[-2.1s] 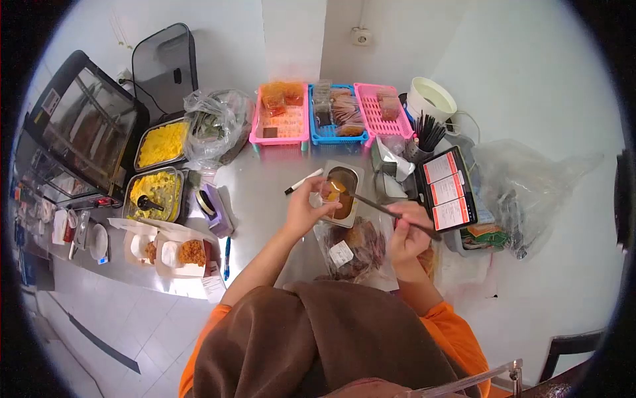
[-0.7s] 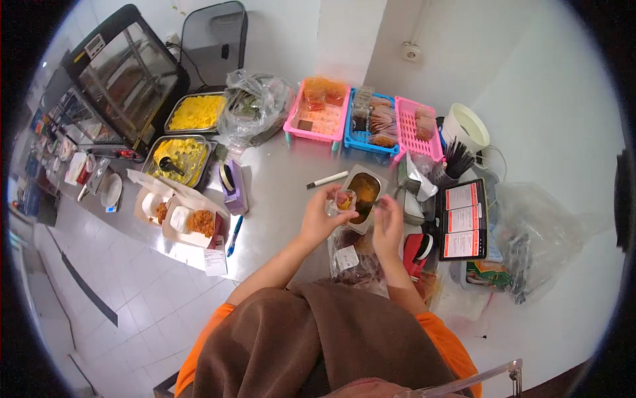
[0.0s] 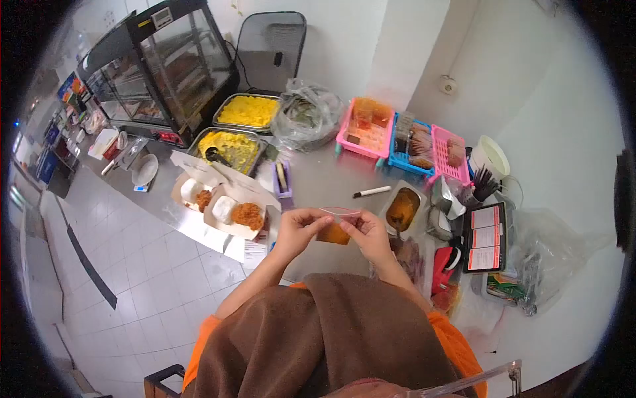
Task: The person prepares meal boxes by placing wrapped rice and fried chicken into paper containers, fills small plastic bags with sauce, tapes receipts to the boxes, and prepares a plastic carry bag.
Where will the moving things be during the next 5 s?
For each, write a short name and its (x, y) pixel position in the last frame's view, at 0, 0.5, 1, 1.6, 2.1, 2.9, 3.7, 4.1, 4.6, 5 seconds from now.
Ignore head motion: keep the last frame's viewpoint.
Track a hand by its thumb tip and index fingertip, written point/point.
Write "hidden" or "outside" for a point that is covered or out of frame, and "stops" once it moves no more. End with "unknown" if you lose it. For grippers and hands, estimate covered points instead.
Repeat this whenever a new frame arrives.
small clear sauce bag: (335, 228) (261, 253) (250, 247) (234, 230) (236, 227) stops
small clear sauce bag: hidden hidden hidden (284, 160) (280, 155) (290, 216) (331, 222) (332, 235) (343, 232) (351, 230)
left hand: (328, 219)/(328, 219) (237, 237)/(241, 242) (225, 227)/(229, 231) (220, 209)/(214, 199) (225, 213)/(221, 205) (281, 213)/(284, 207) (330, 228)/(327, 222) (334, 232)/(332, 237) (341, 238)/(337, 236) (353, 244)/(346, 244)
right hand: (344, 221)/(341, 214) (249, 234)/(247, 235) (253, 227)/(255, 227) (284, 164)/(289, 158) (286, 156)/(287, 155) (303, 221)/(306, 220) (330, 227)/(330, 225) (334, 236)/(333, 234) (346, 238)/(349, 240) (357, 245)/(360, 233)

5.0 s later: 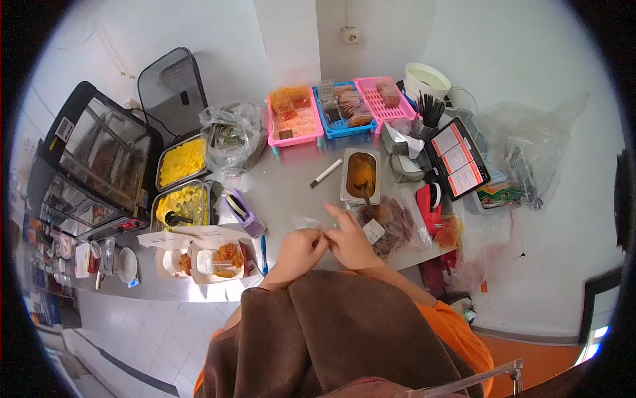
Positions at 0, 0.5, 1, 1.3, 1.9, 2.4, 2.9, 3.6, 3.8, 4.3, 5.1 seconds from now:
black sauce ladle: (366, 197) (366, 197) (375, 172) (377, 186) (384, 189) (399, 165) (396, 176) (396, 170) (379, 176) hidden hidden
small clear sauce bag: (314, 228) (319, 227) (304, 220) (308, 219) (319, 208) (350, 180) (356, 178) (352, 176) (348, 178) (332, 203) (243, 269)
left hand: (322, 240)/(316, 243) (333, 237)/(321, 209) (318, 224)/(304, 199) (321, 223)/(308, 196) (332, 212)/(322, 187) (363, 186)/(353, 162) (366, 183)/(356, 164) (364, 182)/(351, 162) (360, 186)/(347, 165) (329, 201)/(326, 197) (223, 272)/(224, 269)
right hand: (327, 238)/(323, 226) (378, 210)/(377, 199) (380, 174)/(379, 167) (387, 174)/(384, 176) (412, 180)/(405, 182) (438, 160)/(429, 158) (421, 183)/(419, 176) (427, 171)/(420, 170) (390, 171)/(390, 167) (343, 190)/(339, 183) (231, 266)/(227, 264)

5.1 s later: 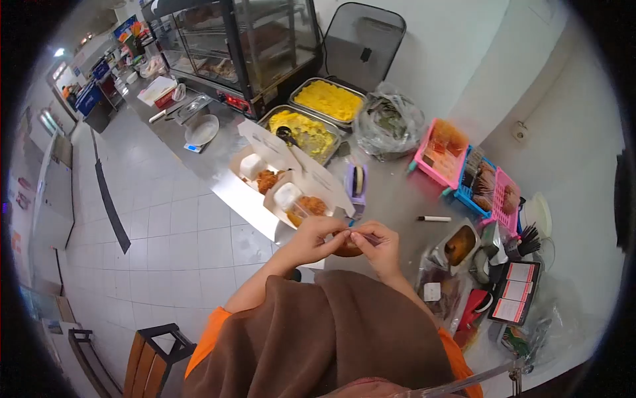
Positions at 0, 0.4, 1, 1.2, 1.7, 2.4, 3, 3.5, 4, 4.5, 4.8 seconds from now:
small clear sauce bag: (348, 243) (272, 219) (256, 170) stops
blue pen: (353, 221) (353, 221) (344, 248) (340, 262) (317, 264) (329, 268) (312, 268) (314, 269) (316, 253) (374, 262) (391, 252)
white paper receipt: hidden (306, 245) (306, 245) (306, 245) (307, 245) (309, 247) (308, 247) (309, 248) (306, 249) (369, 256) (382, 249)
cream and red paper meal box: (301, 204) (301, 204) (301, 204) (301, 204) (301, 204) (301, 204) (301, 204) (301, 204) (301, 204) (306, 212) (317, 235)
left hand: (345, 235)/(347, 233) (257, 198)/(259, 199) (280, 214)/(282, 207) (296, 257)/(298, 245) (299, 256)/(300, 240) (299, 256)/(300, 240) (298, 256)/(300, 240) (299, 256)/(300, 240) (286, 232)/(281, 225) (270, 213)/(271, 209) (281, 239)/(281, 236)
right hand: (353, 236)/(351, 231) (306, 220)/(306, 219) (342, 250)/(344, 243) (337, 258)/(335, 257) (310, 256)/(312, 252) (325, 260)/(326, 256) (306, 260)/(308, 256) (308, 262)/(310, 257) (316, 256)/(319, 246) (371, 269)/(374, 254) (363, 247)/(380, 239)

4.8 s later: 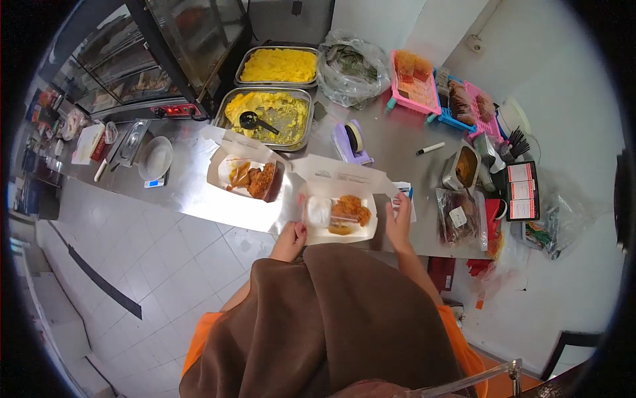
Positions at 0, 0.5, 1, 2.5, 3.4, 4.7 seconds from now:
cream and red paper meal box: (339, 212) (352, 214) (350, 215) (353, 217) stops
left hand: (304, 234)/(301, 230) (316, 231)/(314, 226) (308, 215)/(303, 205) (321, 227)/(312, 211) (323, 225)/(315, 204) (335, 243)/(336, 217)
right hand: (390, 204)/(402, 190) (395, 202)/(395, 198) (397, 221)/(387, 214) (396, 215)/(389, 206) (385, 207)/(379, 193) (372, 233)/(360, 213)

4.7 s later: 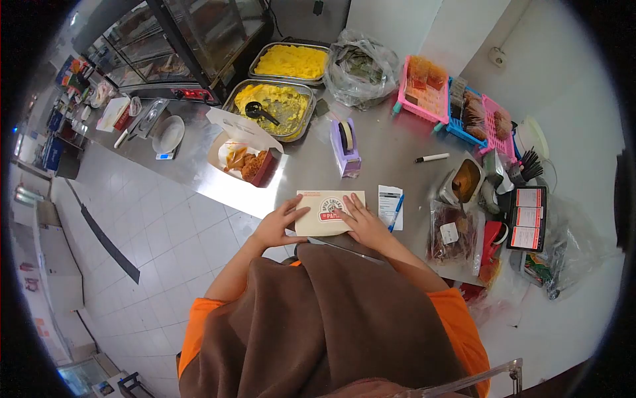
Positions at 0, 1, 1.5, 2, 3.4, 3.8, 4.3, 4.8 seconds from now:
cream and red paper meal box: (330, 212) (310, 199) (310, 193) (321, 199) (405, 148) stops
cream and red paper meal box: (243, 157) (243, 157) (243, 157) (243, 157) (297, 200) stops
left hand: (305, 234)/(309, 208) (312, 233)/(300, 210) (313, 223)/(309, 196) (323, 222)/(312, 198) (254, 204)/(253, 181) (269, 203)/(267, 187) (284, 235)/(287, 198) (296, 242)/(296, 216)
right hand: (349, 232)/(336, 209) (350, 162)/(355, 155) (362, 170)/(360, 164) (338, 203)/(360, 182) (332, 208)/(327, 193) (329, 200)/(326, 177) (319, 228)/(310, 197) (340, 200)/(342, 180)

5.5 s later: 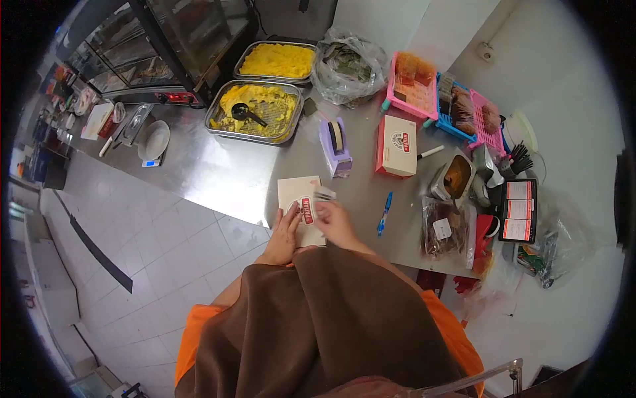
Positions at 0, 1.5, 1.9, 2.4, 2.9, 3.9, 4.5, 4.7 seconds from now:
white paper receipt: (324, 200) (309, 218) (308, 217) (304, 214) (305, 212) (406, 144) (542, 209) (542, 209)
cream and red paper meal box: (301, 210) (300, 213) (300, 212) (296, 208) (297, 205) (403, 142) (542, 209) (542, 209)
left hand: (315, 246)/(304, 214) (316, 247)/(297, 217) (312, 244)/(296, 217) (303, 240)/(294, 213) (281, 216)/(278, 200) (394, 155)/(386, 136) (515, 261)/(522, 254) (520, 351)/(521, 350)
right hand: (321, 219)/(319, 205) (324, 209)/(324, 186) (344, 156)/(350, 152) (347, 168)/(351, 158) (311, 209)/(326, 192) (502, 261)/(503, 258) (502, 282)/(502, 281) (514, 279)/(514, 279)

